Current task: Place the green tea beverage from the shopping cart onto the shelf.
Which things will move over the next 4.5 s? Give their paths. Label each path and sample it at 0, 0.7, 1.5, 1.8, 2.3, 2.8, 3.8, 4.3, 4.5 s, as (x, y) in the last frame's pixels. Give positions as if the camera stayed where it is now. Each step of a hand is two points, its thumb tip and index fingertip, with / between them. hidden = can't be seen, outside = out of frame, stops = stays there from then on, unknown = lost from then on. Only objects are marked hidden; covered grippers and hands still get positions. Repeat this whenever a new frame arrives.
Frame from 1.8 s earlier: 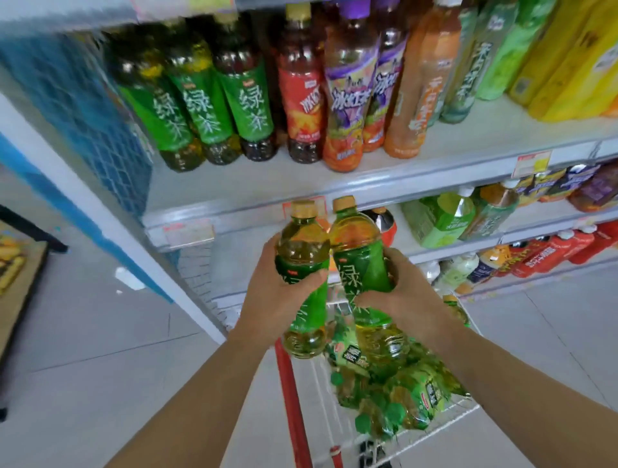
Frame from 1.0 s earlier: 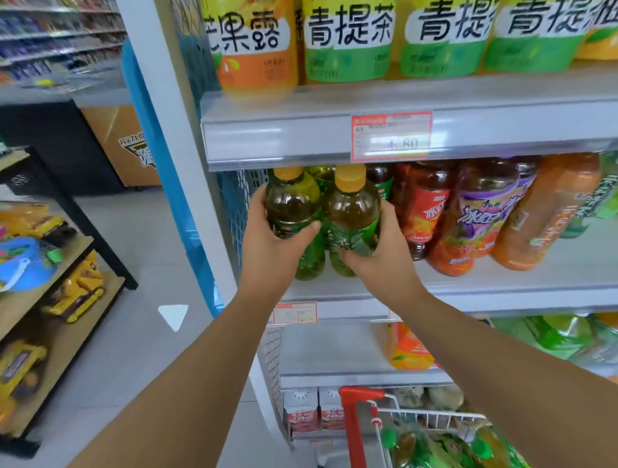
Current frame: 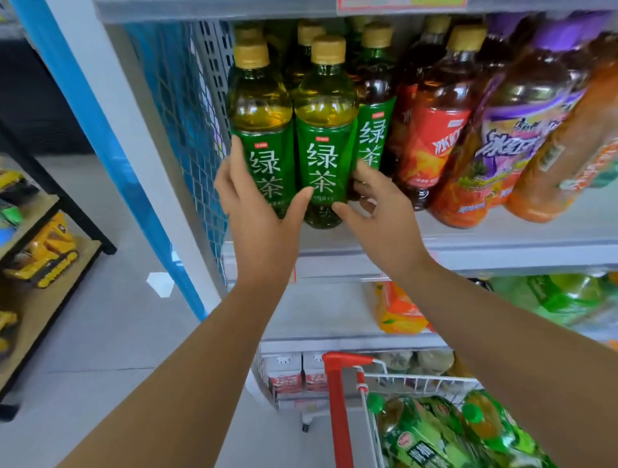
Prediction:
green tea bottle with yellow cap: (264, 145) hidden hidden (270, 172) (270, 172) (270, 172) (265, 180) (264, 167) (264, 167)
green tea bottle with yellow cap: (325, 140) hidden hidden hidden (320, 164) stops
green tea bottle with yellow cap: outside outside outside outside (519, 377) (418, 160) (376, 166) (373, 171) (373, 171)
left hand: (308, 188)/(236, 139) (455, 437)/(458, 412) outside/(438, 435) (496, 464)/(479, 424) (476, 334)/(411, 268) (372, 213)/(349, 146) (286, 203)/(246, 150) (351, 364)/(361, 335) (354, 448)/(364, 427)
right hand: (334, 203)/(346, 160) outside/(596, 450) outside outside (454, 409)/(447, 308) (384, 208)/(420, 136) (362, 190)/(386, 159) (474, 366)/(465, 344) outside/(490, 460)

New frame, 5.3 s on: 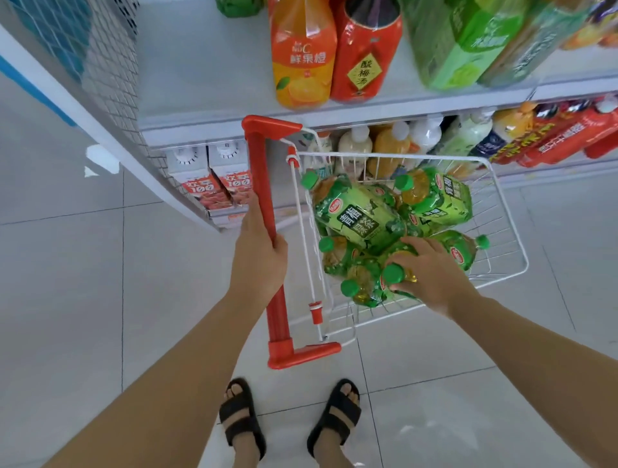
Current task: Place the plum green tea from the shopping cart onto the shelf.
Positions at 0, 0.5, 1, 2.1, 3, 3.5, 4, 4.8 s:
white wire shopping cart with red handle: (396, 236) (456, 261) (438, 261) stops
plum green tea bottle with green cap: (408, 265) (512, 268) (529, 214) (201, 39) outside outside outside outside
plum green tea bottle with green cap: (436, 198) (436, 198) hidden hidden hidden hidden hidden (485, 234)
left hand: (278, 228)/(256, 183) (362, 238)/(344, 192) (518, 290)/(466, 161) (218, 81)/(180, 18) (233, 50)/outside (245, 32)/outside (279, 58)/(286, 56) (424, 217)/(434, 202)
right hand: (390, 286)/(386, 259) (516, 247)/(529, 227) outside/(610, 148) (203, 60)/outside (237, 106)/(240, 105) (237, 106)/(242, 104) (298, 106)/(295, 95) (476, 230)/(493, 198)

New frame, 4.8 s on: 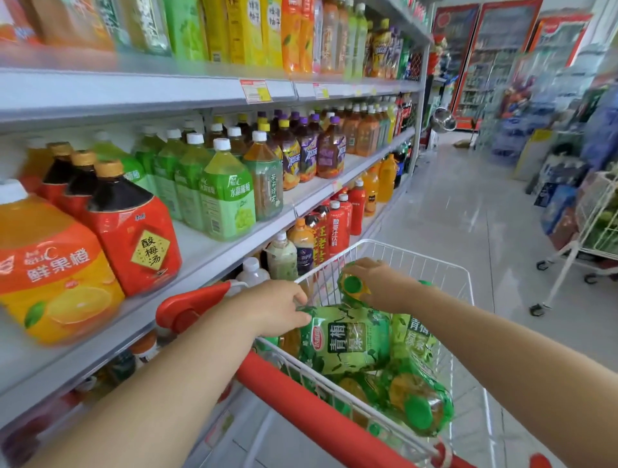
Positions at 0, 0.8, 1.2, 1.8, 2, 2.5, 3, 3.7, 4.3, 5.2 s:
plum green tea bottle with green cap: (365, 290) (385, 264) (360, 242) (213, 184) (32, 237) outside outside outside stops
left hand: (312, 313)/(307, 298) (319, 291)/(324, 274) (364, 285)/(337, 203) (243, 229)/(163, 137) (86, 285)/outside outside outside outside (197, 277)/(213, 269) (236, 290)/(247, 283)
right hand: (357, 295)/(340, 264) (388, 246)/(393, 222) (390, 207)/(389, 178) (219, 80)/(213, 64) (24, 124)/(10, 112) outside (22, 373)/(33, 378) (21, 375)/(2, 365) (297, 310)/(281, 284) (322, 350)/(312, 301)

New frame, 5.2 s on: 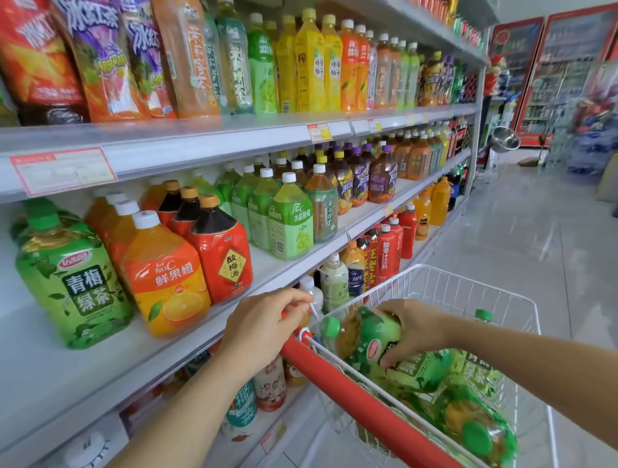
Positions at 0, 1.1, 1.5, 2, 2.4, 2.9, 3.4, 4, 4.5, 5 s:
plum green tea bottle with green cap: (391, 349) outside outside outside outside outside outside outside stops
left hand: (305, 302)/(313, 297) (43, 368)/outside outside (1, 339)/outside outside outside outside (64, 280)/(78, 261) (337, 291)/(346, 280) (337, 298)/(340, 288)
right hand: (378, 364)/(369, 318) outside/(18, 286) (97, 384)/(96, 358) (99, 382)/(96, 366) (104, 381)/(103, 367) (100, 381)/(96, 368) (109, 382)/(105, 368) (147, 329)/(131, 313) (418, 340)/(407, 317) (372, 328)/(398, 312)

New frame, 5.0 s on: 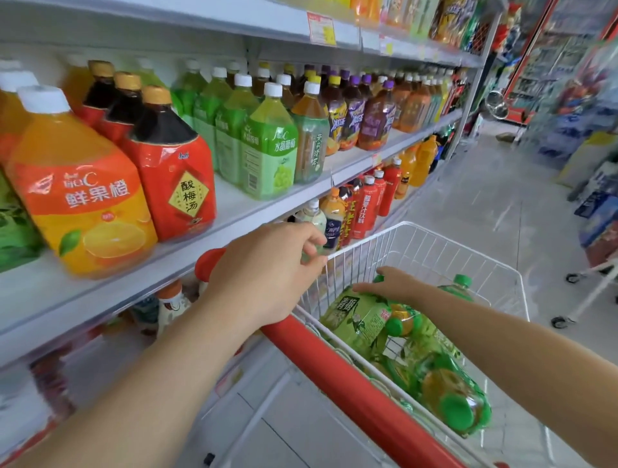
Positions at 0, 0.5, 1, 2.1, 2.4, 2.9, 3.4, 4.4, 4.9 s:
plum green tea bottle with green cap: (355, 320) (363, 318) (351, 322) outside outside outside outside outside outside
left hand: (326, 250)/(329, 238) (323, 255)/(326, 240) (315, 255)/(320, 241) outside outside outside outside outside (234, 185)/(252, 156)
right hand: (349, 286)/(376, 271) (356, 283)/(394, 259) (339, 309)/(386, 277) outside outside outside outside outside (314, 257)/(297, 241)

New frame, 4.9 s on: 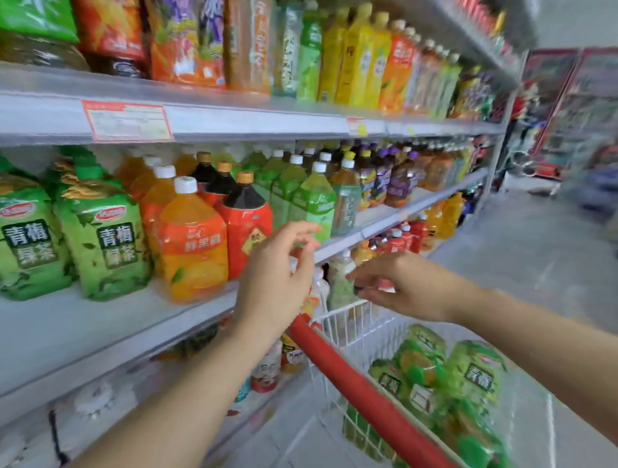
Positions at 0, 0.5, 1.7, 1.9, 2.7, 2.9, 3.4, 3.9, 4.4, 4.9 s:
plum green tea bottle with green cap: (420, 355) (430, 351) (435, 318) (419, 285) (20, 265) outside outside (5, 254) outside hidden
left hand: (310, 241)/(323, 224) (381, 296)/(385, 289) (394, 291)/(402, 275) (414, 281)/(391, 229) (108, 286)/outside (62, 265)/outside (75, 269)/outside (53, 294)/outside (143, 252)/(149, 226) (412, 278)/(421, 268)
right hand: (358, 293)/(344, 281) (430, 366)/(415, 340) (434, 273)/(444, 271) (412, 222)/(422, 218) (116, 262)/(124, 238) (134, 321)/(136, 295) (129, 335)/(124, 312) (131, 335)/(126, 313) (197, 287)/(187, 276) (460, 345)/(449, 330)

